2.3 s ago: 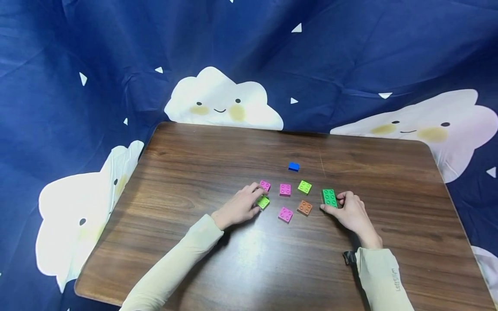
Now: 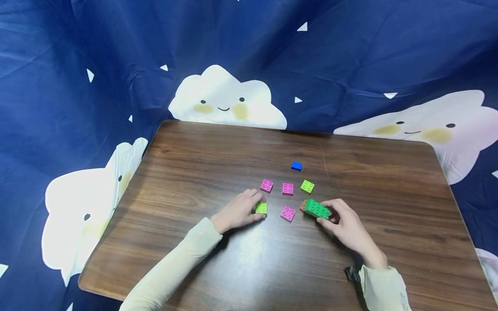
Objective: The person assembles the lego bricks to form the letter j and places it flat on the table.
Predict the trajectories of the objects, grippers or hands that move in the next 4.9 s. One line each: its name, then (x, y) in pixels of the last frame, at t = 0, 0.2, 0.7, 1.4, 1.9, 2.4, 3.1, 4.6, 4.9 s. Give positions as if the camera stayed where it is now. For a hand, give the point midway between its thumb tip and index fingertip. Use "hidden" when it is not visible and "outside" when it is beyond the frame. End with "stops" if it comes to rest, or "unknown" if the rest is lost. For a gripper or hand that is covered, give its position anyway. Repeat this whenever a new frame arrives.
long green lego brick: (317, 209) (309, 220) (292, 231) (287, 221) (284, 217) stops
lime square lego brick: (261, 208) (261, 210) (260, 214) (260, 213) (261, 214) (261, 213) (264, 211) (271, 213) (271, 213)
pink square lego brick: (288, 213) (288, 213) (288, 213) (286, 207) (283, 203) stops
left hand: (270, 210) (269, 212) (269, 216) (270, 216) (270, 216) (270, 216) (273, 214) (281, 216) (281, 216)
right hand: (325, 212) (317, 220) (300, 232) (294, 222) (291, 218) stops

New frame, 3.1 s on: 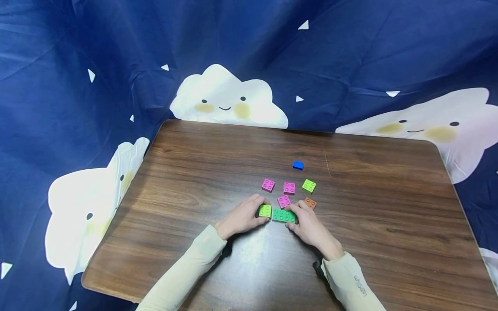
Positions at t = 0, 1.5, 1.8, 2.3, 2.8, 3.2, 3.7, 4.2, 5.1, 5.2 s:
right hand: (291, 216) (291, 218) (291, 218) (291, 218) (291, 217) (291, 216) (297, 214) (316, 198) (315, 205) (316, 206)

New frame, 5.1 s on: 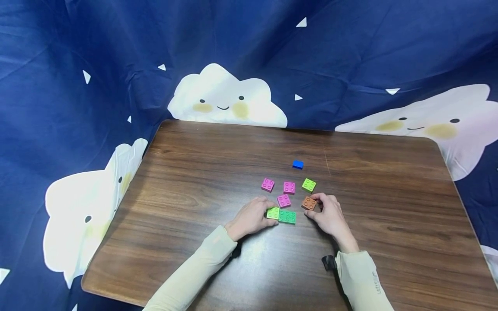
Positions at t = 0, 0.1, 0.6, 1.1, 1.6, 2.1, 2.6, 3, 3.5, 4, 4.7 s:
brown square lego brick: (309, 203) (309, 203) (310, 204) (313, 204) (319, 201) (317, 202) (311, 202) (305, 206) (301, 211) (298, 215) (297, 216)
right hand: (315, 205) (316, 205) (316, 205) (320, 204) (325, 202) (324, 203) (316, 204) (310, 207) (305, 212) (301, 216) (297, 215)

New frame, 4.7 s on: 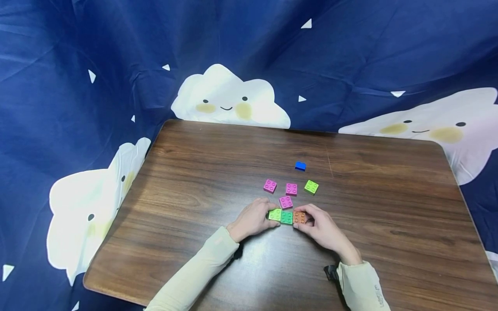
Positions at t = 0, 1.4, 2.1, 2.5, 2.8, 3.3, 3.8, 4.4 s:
right hand: (300, 217) (299, 217) (308, 211) (320, 194) (322, 189) (318, 188) (318, 188) (317, 192)

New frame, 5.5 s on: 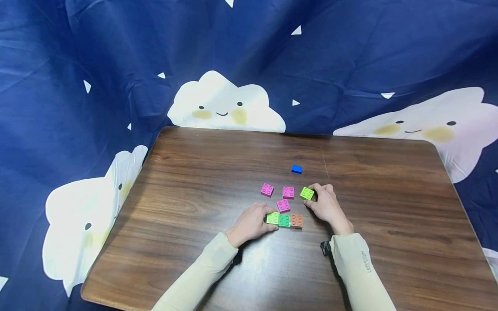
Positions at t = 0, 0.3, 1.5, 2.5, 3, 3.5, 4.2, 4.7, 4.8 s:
lime square lego brick: (307, 194) (307, 194) (312, 193) (304, 205) (299, 212) (298, 216) stops
right hand: (313, 194) (314, 194) (318, 193) (308, 206) (303, 212) (301, 216) stops

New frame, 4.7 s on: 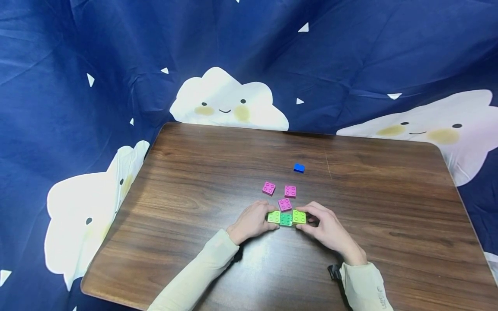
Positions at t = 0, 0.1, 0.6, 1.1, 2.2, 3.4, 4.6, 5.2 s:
right hand: (302, 217) (301, 217) (302, 217) (302, 218) (302, 218) (300, 218) (297, 191) (296, 191)

